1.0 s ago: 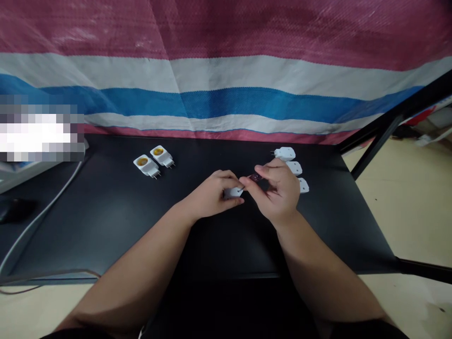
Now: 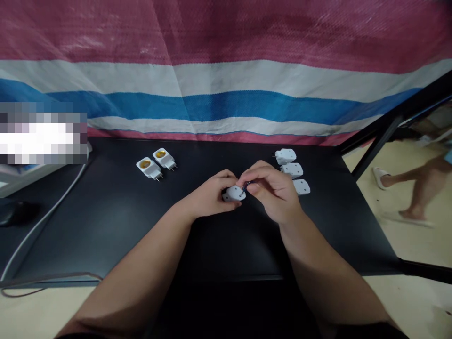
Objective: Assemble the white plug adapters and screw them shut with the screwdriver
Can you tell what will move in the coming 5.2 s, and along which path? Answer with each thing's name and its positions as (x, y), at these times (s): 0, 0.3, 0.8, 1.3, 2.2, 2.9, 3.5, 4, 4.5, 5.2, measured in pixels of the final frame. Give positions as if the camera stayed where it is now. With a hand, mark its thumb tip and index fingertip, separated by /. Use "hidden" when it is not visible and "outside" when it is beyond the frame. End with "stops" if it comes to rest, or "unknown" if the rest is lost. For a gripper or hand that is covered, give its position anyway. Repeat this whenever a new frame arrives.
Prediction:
white plug adapter body: (234, 195) (237, 202) (237, 201) (237, 201) stops
white plug adapter cover: (236, 193) (239, 200) (239, 199) (239, 199) stops
left hand: (239, 205)/(242, 196) (240, 210)/(248, 200) (241, 210)/(245, 201) (241, 211)/(245, 201) (241, 211)/(246, 201) (243, 211)/(250, 203) (242, 213)/(248, 199) (242, 213)/(248, 201) (243, 214)/(245, 202) (243, 216)/(249, 201)
right hand: (244, 188)/(240, 181) (263, 179)/(257, 178) (255, 187)/(255, 183) (262, 170)/(249, 182) (251, 180)/(259, 177) (245, 182)/(251, 176) (257, 178)/(240, 163) (244, 187)/(252, 178) (249, 192)/(236, 188) (260, 173)/(247, 173)

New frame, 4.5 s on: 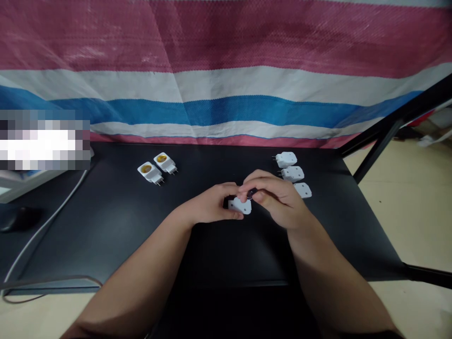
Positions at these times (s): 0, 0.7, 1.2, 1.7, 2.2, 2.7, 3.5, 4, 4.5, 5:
purple-handled screwdriver: (251, 194) (254, 189) (254, 190) (264, 190) (264, 186) (269, 184) (268, 184) (265, 187) (267, 184) (272, 182)
right hand: (251, 197)/(237, 194) (262, 178)/(248, 178) (264, 173)/(255, 183) (269, 167)/(253, 187) (277, 169)/(265, 180) (291, 157)/(268, 182) (287, 160)/(270, 180) (282, 164)/(265, 183) (281, 160)/(269, 179) (296, 153)/(280, 175)

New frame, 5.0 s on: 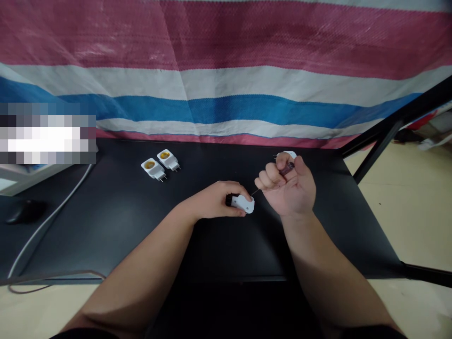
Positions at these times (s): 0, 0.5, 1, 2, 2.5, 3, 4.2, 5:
purple-handled screwdriver: (274, 178) (274, 177) (275, 176) (258, 181) (249, 186) (242, 191) (255, 197) (247, 198)
white plug adapter body: (242, 205) (242, 206) (243, 204) (244, 203) (242, 204) (245, 204) (249, 214) (247, 213)
white plug adapter cover: (244, 203) (243, 204) (244, 203) (245, 201) (243, 202) (247, 203) (250, 213) (248, 212)
left hand: (246, 217)/(253, 204) (246, 216)/(253, 203) (246, 215)/(253, 202) (248, 215)/(251, 202) (250, 215)/(249, 202) (249, 216)/(248, 204) (253, 222)/(247, 214) (252, 222)/(249, 214)
right hand: (298, 149)/(282, 171) (298, 148)/(284, 170) (297, 150)/(285, 171) (271, 169)/(262, 174) (254, 180)/(254, 179) (245, 188)/(238, 185) (260, 176)/(245, 193) (252, 188)/(236, 199)

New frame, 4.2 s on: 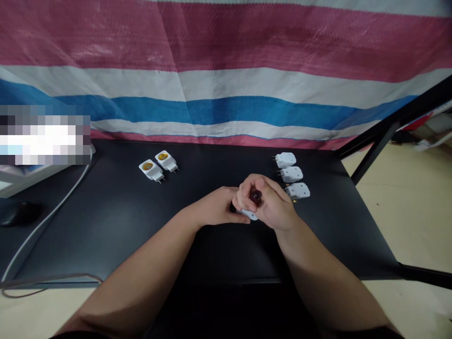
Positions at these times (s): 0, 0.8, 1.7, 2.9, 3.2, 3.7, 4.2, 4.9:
purple-handled screwdriver: (253, 199) (245, 199) (248, 195) (220, 231) stops
white plug adapter body: (247, 215) (246, 213) (247, 212) (226, 176) (229, 179) (229, 180) (214, 168) (215, 167)
white plug adapter cover: (249, 214) (246, 213) (248, 210) (227, 174) (233, 178) (237, 183) (234, 182) (225, 196)
left hand: (251, 223)/(246, 215) (251, 223)/(247, 214) (250, 222)/(246, 214) (230, 184)/(225, 169) (235, 190)/(236, 169) (233, 191)/(237, 172) (216, 176)/(218, 162) (217, 175)/(217, 160)
right hand: (258, 177)/(243, 195) (250, 189)/(234, 200) (255, 178)/(242, 192) (237, 183)/(242, 176) (236, 190)/(235, 176) (239, 194)/(237, 179) (239, 191)/(236, 179) (228, 205)/(230, 192)

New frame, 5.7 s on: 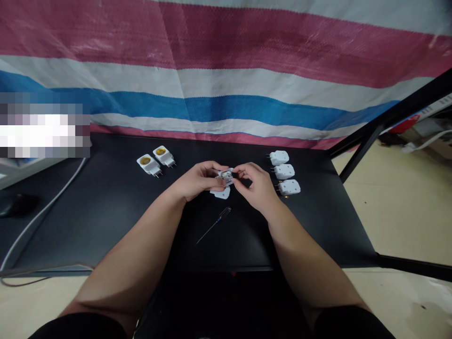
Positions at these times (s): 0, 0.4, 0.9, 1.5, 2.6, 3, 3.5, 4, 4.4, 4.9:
right hand: (236, 179)/(233, 174) (229, 180)/(240, 182) (234, 175)/(234, 175) (237, 172)/(242, 175) (240, 174)/(239, 176) (244, 179)/(245, 179) (238, 172)/(238, 171) (235, 174)/(238, 177) (235, 174)/(238, 177) (233, 173)/(245, 174)

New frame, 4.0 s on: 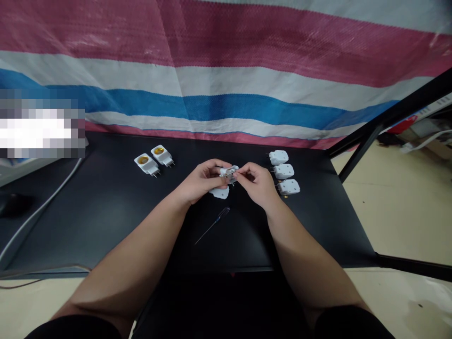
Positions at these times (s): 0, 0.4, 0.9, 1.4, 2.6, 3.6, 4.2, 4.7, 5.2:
white plug adapter body: (229, 174) (229, 173) (232, 176) (225, 164) (229, 170) (240, 169) (216, 165) (227, 181) (226, 181)
white plug adapter cover: (220, 193) (220, 193) (220, 193) (220, 193) (220, 193) (220, 193) (220, 194) (228, 178) (226, 179)
left hand: (233, 181)/(231, 168) (232, 183)/(232, 168) (230, 183)/(231, 169) (225, 173)/(224, 158) (229, 181)/(230, 165) (229, 182)/(227, 163) (215, 172)/(212, 161) (221, 188)/(223, 176) (222, 188)/(223, 176)
right hand: (233, 174)/(237, 177) (234, 174)/(237, 176) (232, 172)/(244, 174) (232, 174)/(239, 171) (236, 169)/(241, 168) (243, 177)/(237, 163) (224, 198)/(222, 194) (235, 184)/(231, 178) (232, 183)/(229, 180)

